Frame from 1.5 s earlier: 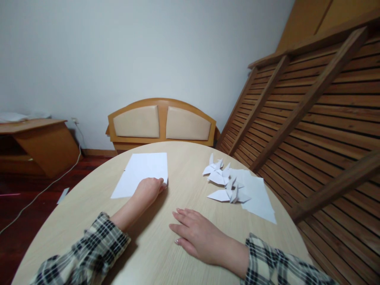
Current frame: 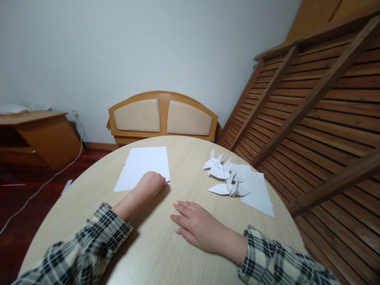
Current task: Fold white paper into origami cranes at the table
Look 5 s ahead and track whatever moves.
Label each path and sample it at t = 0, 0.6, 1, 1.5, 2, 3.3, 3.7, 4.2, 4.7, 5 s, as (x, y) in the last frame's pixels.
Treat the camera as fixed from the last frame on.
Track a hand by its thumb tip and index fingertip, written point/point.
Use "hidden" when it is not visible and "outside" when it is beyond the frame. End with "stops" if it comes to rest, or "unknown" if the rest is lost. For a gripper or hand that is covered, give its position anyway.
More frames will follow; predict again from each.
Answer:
white paper sheet: (145, 166) (145, 161) (158, 163) (174, 183) (185, 186) (187, 210) (188, 227) (184, 233) (178, 233) (175, 233)
left hand: (160, 182)/(157, 187) (151, 168)/(150, 170) (154, 178)/(157, 178) (176, 214)/(176, 215) (154, 192)/(155, 187) (170, 193)/(164, 177) (169, 191)/(166, 182) (170, 193)/(168, 183) (170, 188)/(164, 177) (167, 184)/(160, 172)
right hand: (177, 233)/(171, 219) (178, 233)/(170, 218) (187, 206)/(192, 179) (192, 209)/(183, 210) (190, 197)/(197, 209) (177, 218)/(172, 209) (177, 215)/(172, 203) (193, 196)/(189, 186) (187, 199)/(185, 203) (185, 200)/(185, 202)

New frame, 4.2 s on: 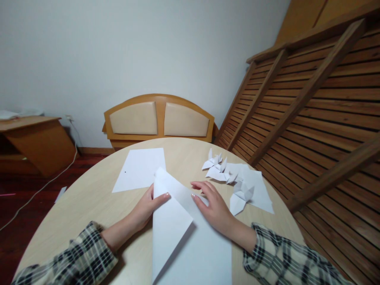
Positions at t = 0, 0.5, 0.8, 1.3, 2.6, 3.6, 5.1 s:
white paper sheet: (187, 234) (181, 234) (178, 235) (176, 236) (173, 230) (172, 240) (171, 234)
left hand: (171, 194)/(168, 184) (171, 189)/(164, 179) (168, 185)/(160, 174) (168, 189)/(174, 182) (169, 189)/(164, 179) (173, 203)/(177, 192) (170, 196)/(167, 190)
right hand: (194, 196)/(190, 186) (188, 200)/(186, 204) (186, 201)/(186, 203) (191, 193)/(188, 194) (192, 194)/(182, 197) (178, 222)/(176, 223) (183, 207)/(184, 215)

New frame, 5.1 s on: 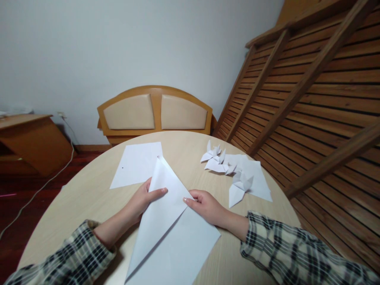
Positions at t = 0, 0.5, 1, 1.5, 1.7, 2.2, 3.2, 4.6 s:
white paper sheet: (171, 226) (172, 226) (173, 227) (173, 227) (173, 227) (174, 231) (179, 247) (181, 249)
left hand: (168, 189)/(166, 183) (164, 181)/(163, 183) (164, 182)/(164, 181) (163, 182)/(161, 182) (163, 182)/(162, 183) (168, 188)/(166, 191) (171, 185)/(173, 191) (173, 183)/(172, 187)
right hand: (182, 200)/(183, 207) (183, 199)/(184, 207) (183, 198)/(191, 207) (184, 197)/(192, 206) (184, 196)/(193, 206) (183, 199)/(191, 207) (178, 203)/(186, 212) (177, 199)/(186, 211)

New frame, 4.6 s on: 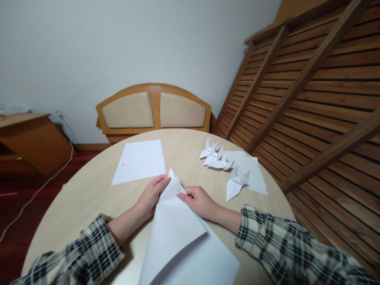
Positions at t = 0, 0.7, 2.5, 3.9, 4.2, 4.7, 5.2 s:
white paper sheet: (181, 240) (179, 242) (176, 218) (176, 213) (178, 224) stops
left hand: (173, 178)/(172, 183) (172, 177)/(172, 181) (165, 182)/(172, 190) (169, 189)/(176, 190) (170, 185)/(174, 185) (170, 183)/(171, 188) (167, 184)/(169, 186)
right hand: (177, 194)/(185, 205) (175, 201)/(186, 210) (196, 170)/(195, 176) (189, 184)/(197, 192) (185, 197)/(197, 203) (187, 193)/(198, 198) (187, 195)/(197, 198)

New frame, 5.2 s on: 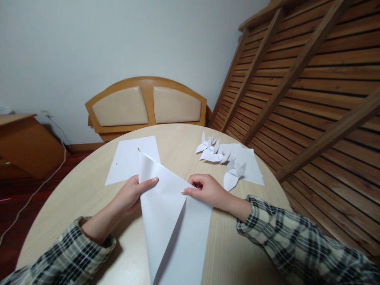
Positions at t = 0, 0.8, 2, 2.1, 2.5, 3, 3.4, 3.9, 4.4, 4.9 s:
white paper sheet: (173, 220) (173, 220) (179, 221) (179, 221) (187, 218) (186, 220) (190, 224) (212, 237) (184, 221) (157, 228)
left hand: (160, 182)/(163, 183) (162, 181)/(164, 182) (149, 169)/(146, 177) (149, 168)/(145, 178) (143, 165)/(142, 178) (142, 165)/(148, 167) (149, 171)/(148, 177) (169, 184)/(167, 190) (178, 218)/(167, 170) (141, 195)/(132, 211)
right hand: (182, 191)/(192, 194) (183, 187)/(190, 194) (185, 186)/(193, 193) (185, 186)/(193, 193) (188, 183)/(198, 189) (191, 190)/(199, 195) (192, 196)/(198, 199) (177, 197)/(184, 200) (192, 156)/(199, 169) (207, 179)/(203, 171)

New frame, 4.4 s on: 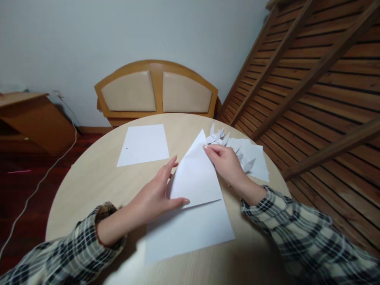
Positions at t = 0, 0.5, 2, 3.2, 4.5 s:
white paper sheet: (191, 204) (167, 207) (210, 229) (206, 218) (202, 215)
left hand: (186, 201)/(177, 158) (153, 178)/(145, 191) (184, 204)/(187, 193) (170, 193)/(167, 174) (166, 179)/(164, 165)
right hand: (204, 147)/(209, 160) (216, 169)/(212, 163) (205, 206)/(187, 198) (203, 228)/(188, 224) (195, 207)/(179, 205)

